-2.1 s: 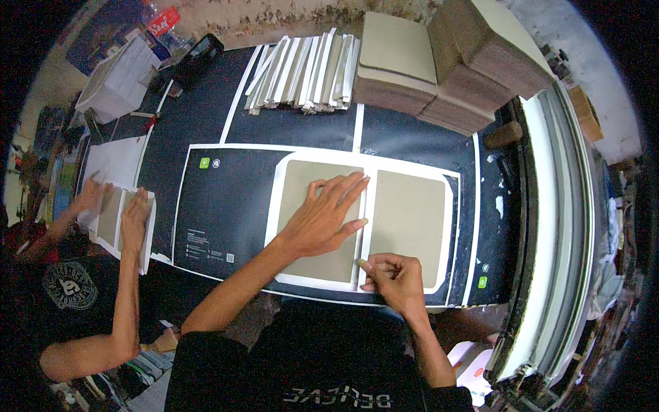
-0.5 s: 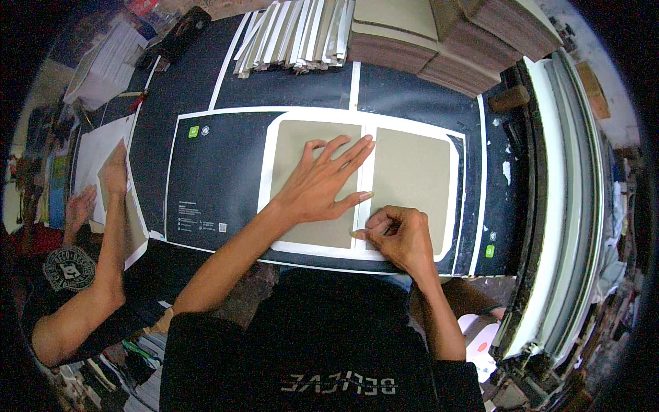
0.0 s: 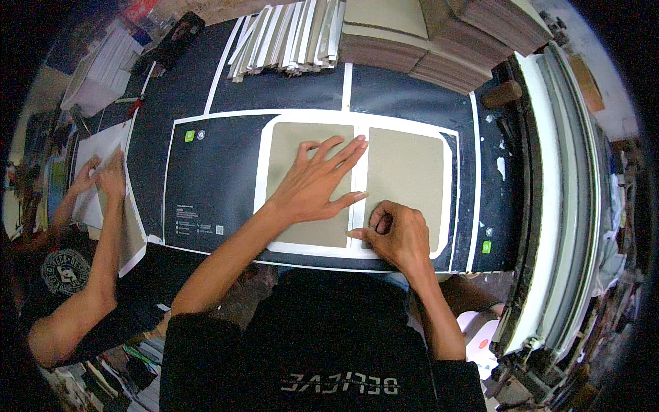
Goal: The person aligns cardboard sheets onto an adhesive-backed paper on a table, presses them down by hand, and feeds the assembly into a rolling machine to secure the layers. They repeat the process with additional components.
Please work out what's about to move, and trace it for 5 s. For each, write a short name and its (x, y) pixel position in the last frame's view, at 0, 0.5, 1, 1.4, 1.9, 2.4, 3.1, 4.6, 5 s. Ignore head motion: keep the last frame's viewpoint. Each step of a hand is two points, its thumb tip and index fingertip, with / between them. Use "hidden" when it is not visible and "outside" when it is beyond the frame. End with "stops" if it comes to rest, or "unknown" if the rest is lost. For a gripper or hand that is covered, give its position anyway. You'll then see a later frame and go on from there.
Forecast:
left hand: (360, 196)/(364, 143) (360, 195)/(360, 143) (360, 207)/(360, 146) (356, 204)/(358, 144) (406, 171)/(413, 136) (419, 169)/(432, 132) (425, 169)/(430, 131) (426, 136)/(441, 122) (425, 177)/(435, 140)
right hand: (357, 235)/(378, 229) (355, 246)/(377, 229) (354, 247)/(374, 228) (349, 243)/(371, 223) (427, 185)/(442, 174) (436, 163)/(447, 147) (435, 160)/(444, 140) (437, 144)/(436, 140) (443, 142)/(439, 139)

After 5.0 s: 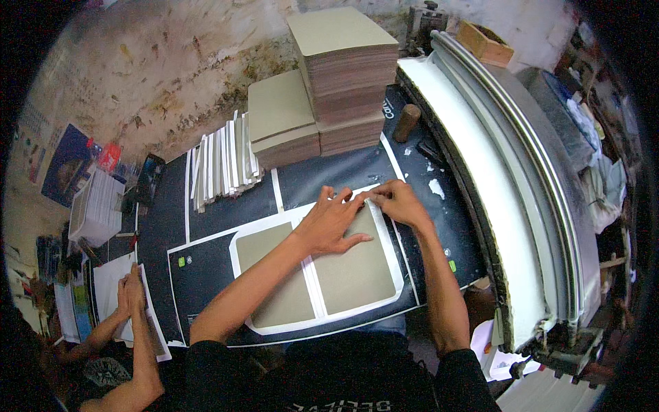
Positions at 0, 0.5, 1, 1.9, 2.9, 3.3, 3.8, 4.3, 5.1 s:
left hand: (366, 235)/(362, 199) (361, 202)/(363, 171) (361, 202)/(371, 177) (363, 201)/(369, 166) (358, 214)/(372, 190) (355, 253)/(350, 192) (349, 269)/(342, 248) (330, 313)/(329, 278) (272, 247)/(248, 230)
right hand: (374, 195)/(372, 193) (375, 200)/(374, 196) (374, 201)/(374, 197) (381, 200)/(379, 196) (383, 204)/(387, 183) (356, 227)/(377, 176) (355, 242)/(350, 206) (327, 275)/(315, 241) (318, 265)/(312, 235)

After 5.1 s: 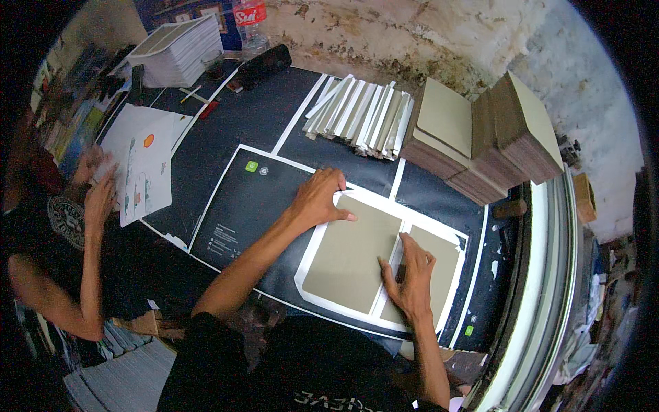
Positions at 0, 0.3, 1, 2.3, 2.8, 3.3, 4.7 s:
left hand: (352, 219)/(340, 188) (350, 208)/(344, 183) (337, 199)/(339, 167) (335, 193)/(334, 163) (335, 194)/(333, 166) (339, 195)/(333, 161) (334, 198)/(325, 160)
right hand: (387, 264)/(401, 237) (359, 204)/(360, 184) (358, 201)/(349, 186) (352, 204)/(349, 192) (354, 203)/(350, 191) (353, 208)/(349, 196) (350, 204)/(346, 196)

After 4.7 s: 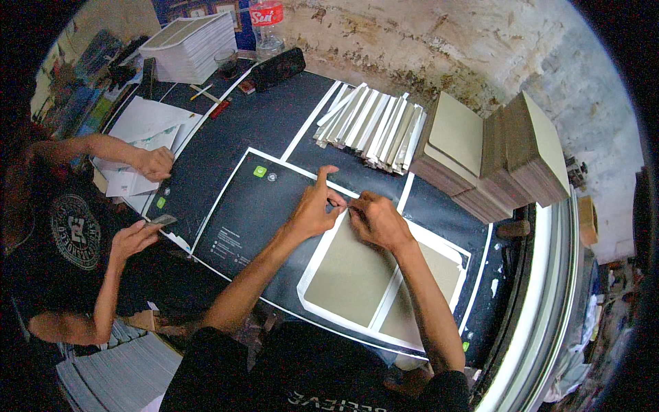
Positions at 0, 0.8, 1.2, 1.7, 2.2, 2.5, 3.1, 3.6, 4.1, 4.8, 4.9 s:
left hand: (341, 208)/(334, 170) (342, 208)/(334, 169) (337, 209)/(332, 175) (348, 234)/(326, 205) (354, 237)/(335, 206) (353, 240)/(332, 196) (355, 241)/(324, 186) (352, 240)/(325, 187) (351, 242)/(349, 205) stops
right hand: (356, 215)/(353, 207) (360, 232)/(360, 224) (365, 229)/(358, 215) (356, 215)/(351, 207) (362, 215)/(354, 206) (361, 230)/(362, 220) (365, 234)/(357, 191) (361, 234)/(363, 187) (371, 231)/(388, 198) (373, 261)/(376, 258) (370, 264)/(377, 263)

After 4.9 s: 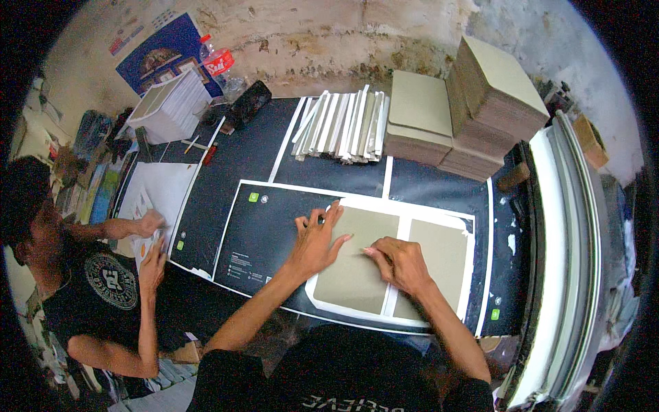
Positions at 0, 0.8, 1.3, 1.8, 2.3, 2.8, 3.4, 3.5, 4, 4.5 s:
left hand: (345, 239)/(337, 204) (345, 235)/(335, 204) (391, 290)/(399, 280) (443, 315)/(437, 321) (433, 322)/(431, 321) (458, 305)/(460, 308) (578, 335)/(585, 308) (580, 375)/(593, 326) (385, 255)/(370, 211) (368, 263)/(335, 187)
right hand: (368, 253)/(376, 250) (364, 274)/(357, 270) (410, 295)/(408, 288) (484, 311)/(493, 316) (499, 320)/(509, 316) (480, 311)/(499, 309) (478, 287)/(485, 270) (463, 278)/(471, 263) (452, 257)/(499, 224) (445, 256)/(478, 214)

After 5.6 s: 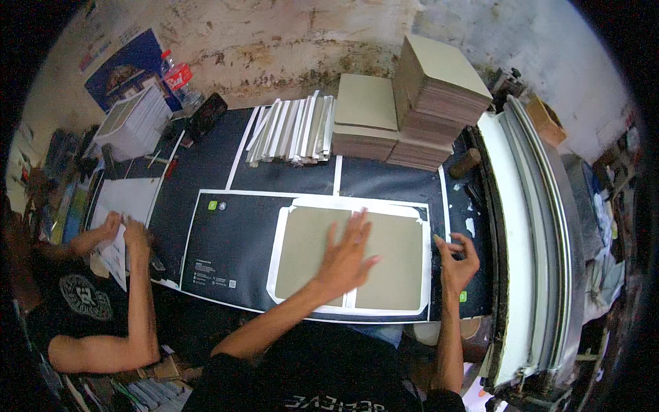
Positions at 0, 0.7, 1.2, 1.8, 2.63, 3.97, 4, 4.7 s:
white cover sheet with two grey boards: (352, 257) (351, 260) (318, 253) (238, 239) (240, 234) stops
left hand: (375, 261)/(367, 222) (388, 262)/(372, 220) (359, 255)/(345, 215) (260, 229)/(257, 203) (235, 126)/(221, 115) (388, 226)/(384, 216) (394, 230)/(391, 220) (418, 241)/(416, 231)
right hand: (443, 243)/(453, 234) (458, 250)/(467, 245) (462, 247)/(463, 253) (451, 248)/(451, 247) (448, 248)/(449, 260) (418, 266)/(432, 244) (412, 269)/(429, 247) (421, 354)/(425, 372)

